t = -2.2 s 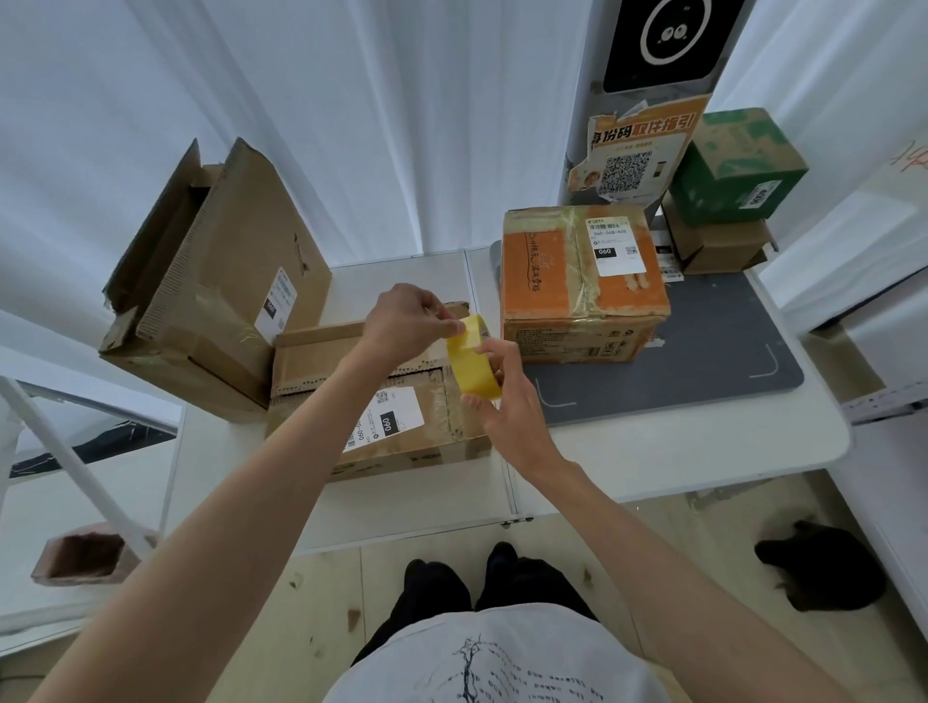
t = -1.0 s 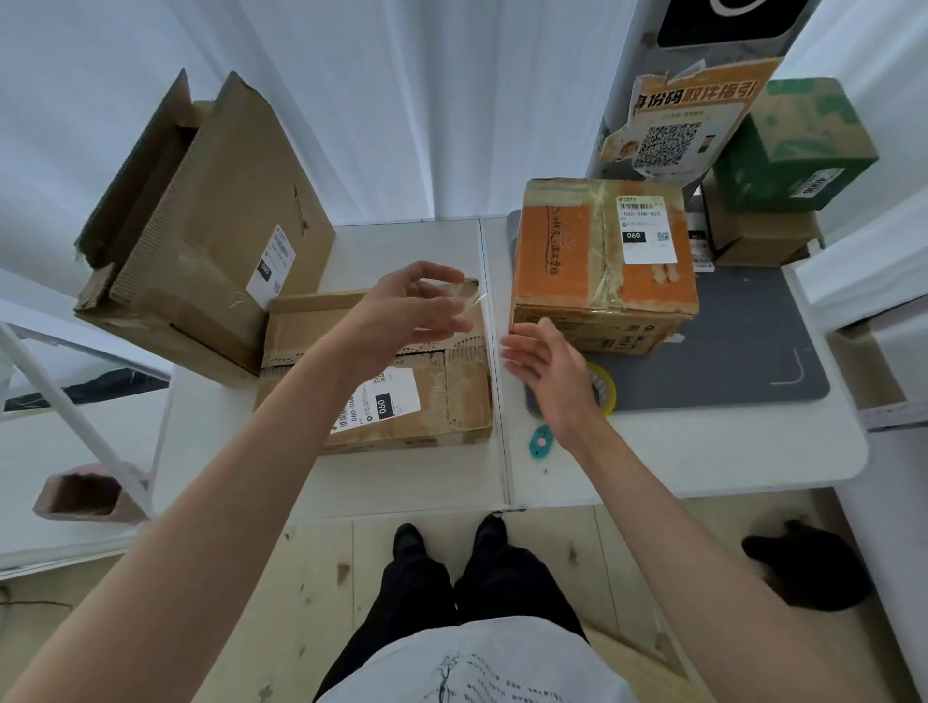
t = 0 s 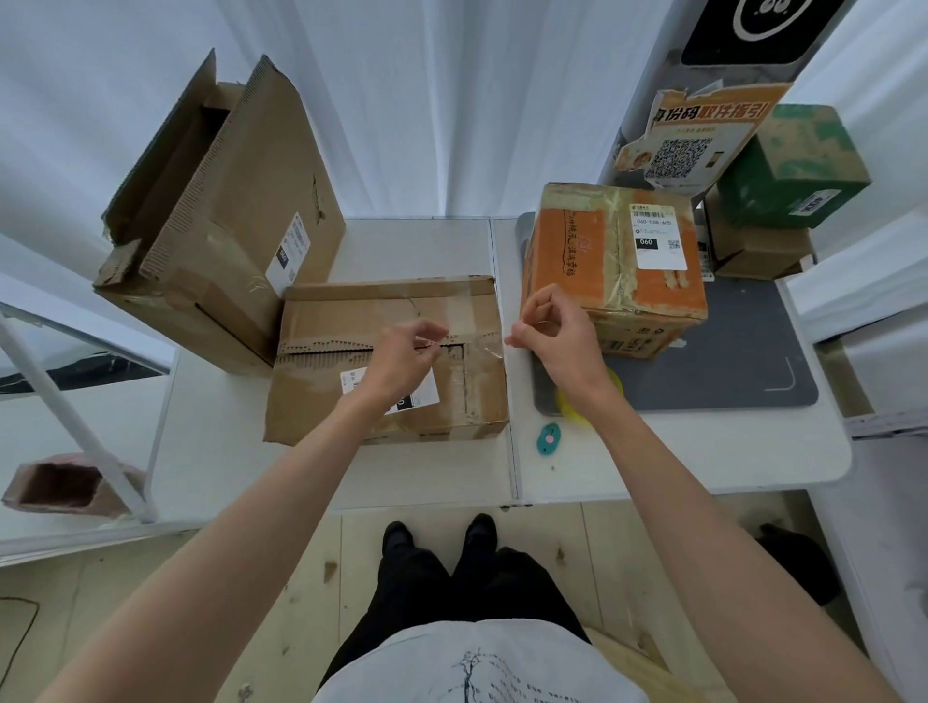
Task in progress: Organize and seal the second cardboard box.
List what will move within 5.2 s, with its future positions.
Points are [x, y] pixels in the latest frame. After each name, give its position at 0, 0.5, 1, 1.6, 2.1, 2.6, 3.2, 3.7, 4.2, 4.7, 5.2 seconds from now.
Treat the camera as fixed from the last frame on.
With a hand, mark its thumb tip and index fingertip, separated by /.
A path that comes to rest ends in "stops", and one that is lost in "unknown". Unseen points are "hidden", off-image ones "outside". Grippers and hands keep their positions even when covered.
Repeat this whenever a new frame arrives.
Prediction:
yellow tape roll: [592, 399] [592, 399] [592, 399] [592, 399] [592, 399] [592, 399] [592, 399] [592, 399] [589, 380] [541, 383] [542, 385]
left hand: [438, 345]/[446, 333] [465, 344]/[461, 342] [466, 347]/[462, 350] [456, 334]/[464, 346] [447, 377]/[467, 348] [457, 373]/[462, 353] [470, 349]/[464, 353] [471, 348]/[464, 350] [494, 349]/[494, 333] [516, 359]/[520, 352] [510, 351]/[507, 357]
right hand: [515, 327]/[527, 317] [503, 364]/[507, 350] [472, 383]/[473, 369] [466, 382]/[463, 368] [459, 377]/[454, 349] [466, 367]/[456, 333] [458, 407]/[494, 324] [523, 369]/[541, 347] [592, 407]/[589, 395] [554, 421]/[550, 405] [547, 423]/[549, 407]

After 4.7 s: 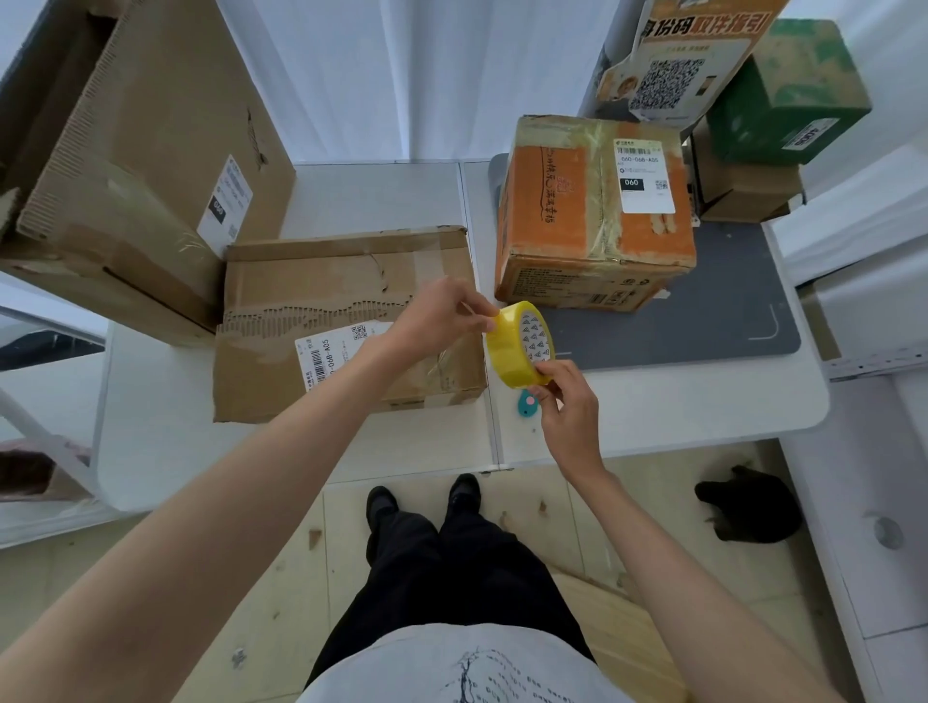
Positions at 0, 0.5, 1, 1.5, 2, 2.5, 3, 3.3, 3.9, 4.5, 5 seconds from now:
yellow tape roll: [521, 344] [521, 348] [525, 347] [526, 343] [528, 331] [520, 329] [491, 352] [470, 363] [516, 352] [540, 339] [541, 330]
left hand: [492, 320]/[496, 311] [485, 310]/[482, 317] [489, 336]/[482, 343] [488, 328]/[486, 330] [489, 306]/[495, 311] [493, 267]/[499, 273] [472, 268]/[457, 265] [453, 267]/[442, 264] [503, 254]/[497, 261] [527, 360]/[530, 304] [534, 345]/[534, 288]
right hand: [534, 384]/[530, 367] [528, 387]/[529, 369] [533, 391]/[528, 372] [530, 387]/[528, 368] [529, 374]/[527, 356] [522, 349]/[522, 337] [496, 336]/[494, 345] [472, 343]/[472, 354] [510, 337]/[498, 339] [521, 344]/[516, 341] [546, 380]/[546, 384]

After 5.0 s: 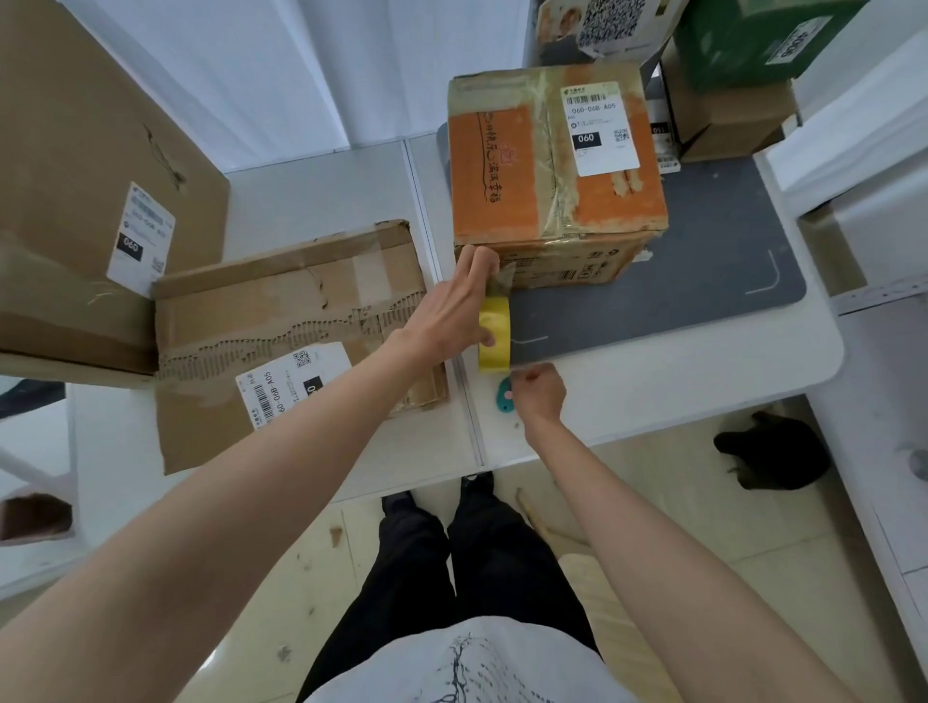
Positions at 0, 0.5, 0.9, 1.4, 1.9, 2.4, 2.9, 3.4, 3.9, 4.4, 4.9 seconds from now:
small teal cutter: [506, 394] [538, 358] [525, 304] [502, 304] [543, 329] stops
left hand: [496, 342]/[486, 280] [498, 340]/[488, 277] [499, 337]/[488, 276] [496, 340]/[489, 275] [500, 342]/[487, 279] [481, 270]/[468, 276] [478, 310]/[464, 264] [495, 319]/[494, 306] [474, 311]/[481, 310] [480, 292]/[480, 295] [485, 302]/[493, 296]
right hand: [522, 372]/[524, 375] [533, 354]/[534, 351] [530, 309]/[522, 302] [521, 315]/[509, 296] [541, 335]/[548, 326] [497, 328]/[505, 313] [502, 335]/[509, 321] [495, 334]/[508, 324] [483, 364]/[509, 330] [500, 352]/[506, 349] [502, 347]/[530, 310]

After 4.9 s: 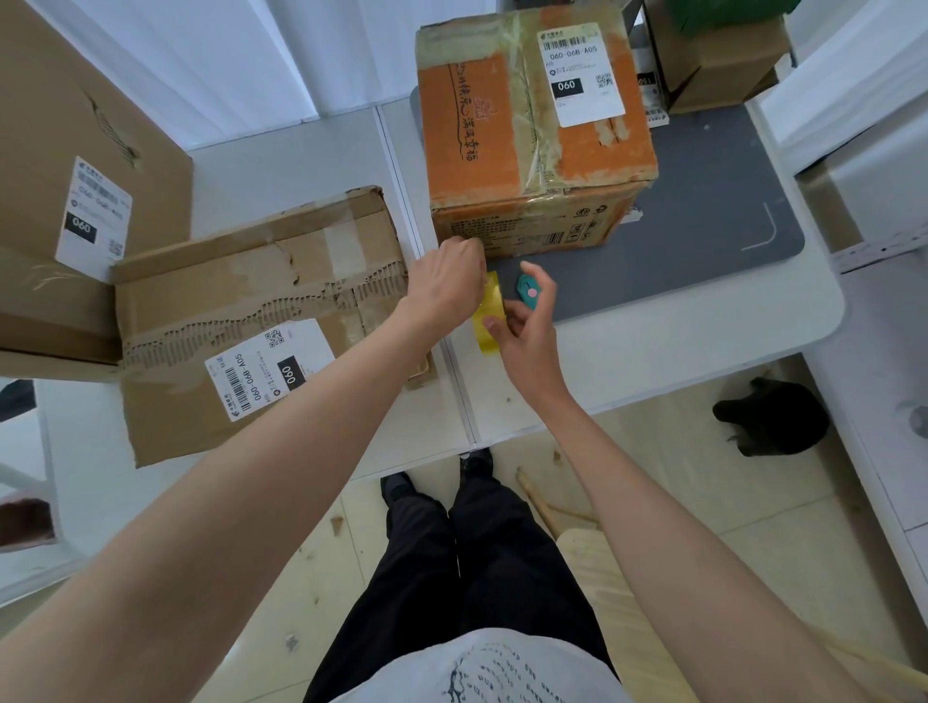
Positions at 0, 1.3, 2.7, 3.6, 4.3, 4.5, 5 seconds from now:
yellow tape roll: [490, 312] [443, 320] stops
flat brown cardboard box: [270, 325] [270, 325] [257, 331] [263, 329] [256, 329] [256, 330] [248, 330]
left hand: [467, 269]/[475, 263] [347, 230]/[340, 249] [324, 328]/[342, 307] [350, 341]/[352, 292] [351, 342]/[347, 289] [348, 344]/[342, 289] [338, 285]/[331, 285]
right hand: [487, 316]/[515, 275] [340, 270]/[349, 272] [354, 338]/[320, 306] [341, 335]/[311, 281] [341, 284]/[329, 288] [345, 284]/[327, 284] [332, 282]/[345, 272]

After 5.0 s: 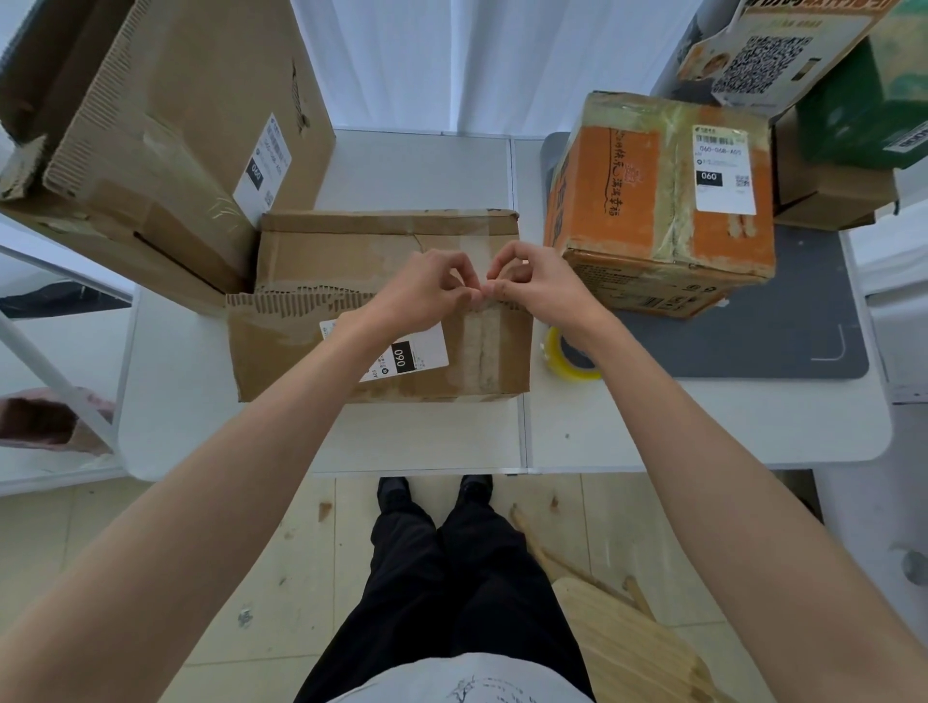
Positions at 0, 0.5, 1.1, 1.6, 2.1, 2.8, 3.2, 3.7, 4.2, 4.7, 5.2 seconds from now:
yellow tape roll: [574, 351] [574, 351] [574, 351] [580, 341] [577, 338] [369, 309] [295, 324] [287, 322] [286, 311] [273, 313] [276, 313]
flat brown cardboard box: [383, 306] [383, 306] [382, 305] [387, 305] [387, 307] [413, 322] stops
left hand: [479, 290]/[472, 288] [485, 309]/[479, 299] [488, 321]/[479, 306] [467, 277]/[461, 241] [443, 397]/[433, 284] [352, 305]/[350, 302] [286, 281]/[289, 288] [232, 321]/[240, 322] [235, 328]/[236, 331] [266, 346]/[270, 347] [282, 338]/[289, 341]
right hand: [478, 287]/[487, 281] [482, 304]/[485, 295] [472, 350]/[494, 308] [569, 338]/[576, 325] [569, 366]/[573, 348] [388, 354]/[381, 326] [323, 327]/[359, 332] [314, 329]/[335, 294] [339, 314]/[320, 279] [339, 310]/[305, 278] [341, 313]/[309, 282]

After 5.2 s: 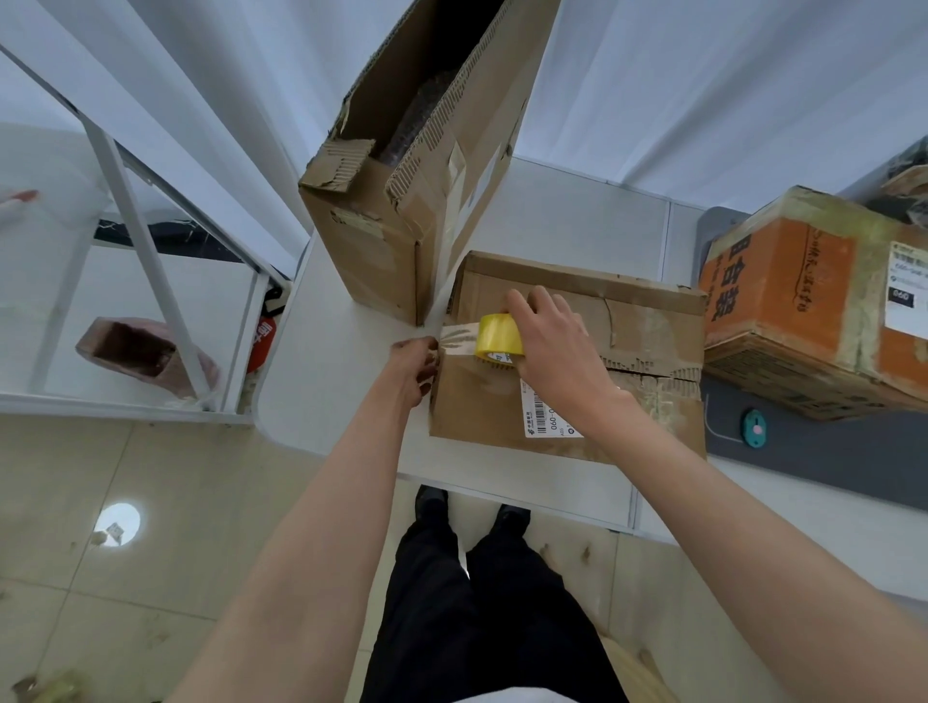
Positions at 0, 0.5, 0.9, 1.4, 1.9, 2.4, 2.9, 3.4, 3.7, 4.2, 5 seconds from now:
yellow tape roll: [502, 338] [516, 340] [522, 336] [632, 358] [636, 354] [629, 355] [626, 353] [607, 377] [634, 399] [716, 430] [726, 432]
flat brown cardboard box: [573, 361] [578, 360] [578, 363] [580, 361] [575, 361] [568, 359] [561, 359] [553, 378] [557, 378] [554, 377] [547, 378]
left hand: [440, 345]/[439, 348] [464, 358]/[447, 318] [472, 364]/[460, 309] [468, 360]/[456, 311] [501, 383]/[479, 321] [538, 391]/[523, 336] [573, 403]/[533, 338] [560, 423]/[543, 353] [558, 424]/[544, 354] [574, 431]/[555, 356] [656, 458]/[630, 377]
right hand: [530, 344]/[511, 309] [528, 359]/[538, 317] [545, 351]/[558, 329] [664, 365]/[657, 335] [660, 362]/[667, 342] [647, 362]/[666, 346] [637, 359]/[647, 355] [610, 385]/[632, 388] [669, 416]/[680, 411] [745, 439]/[750, 422] [752, 442]/[757, 427]

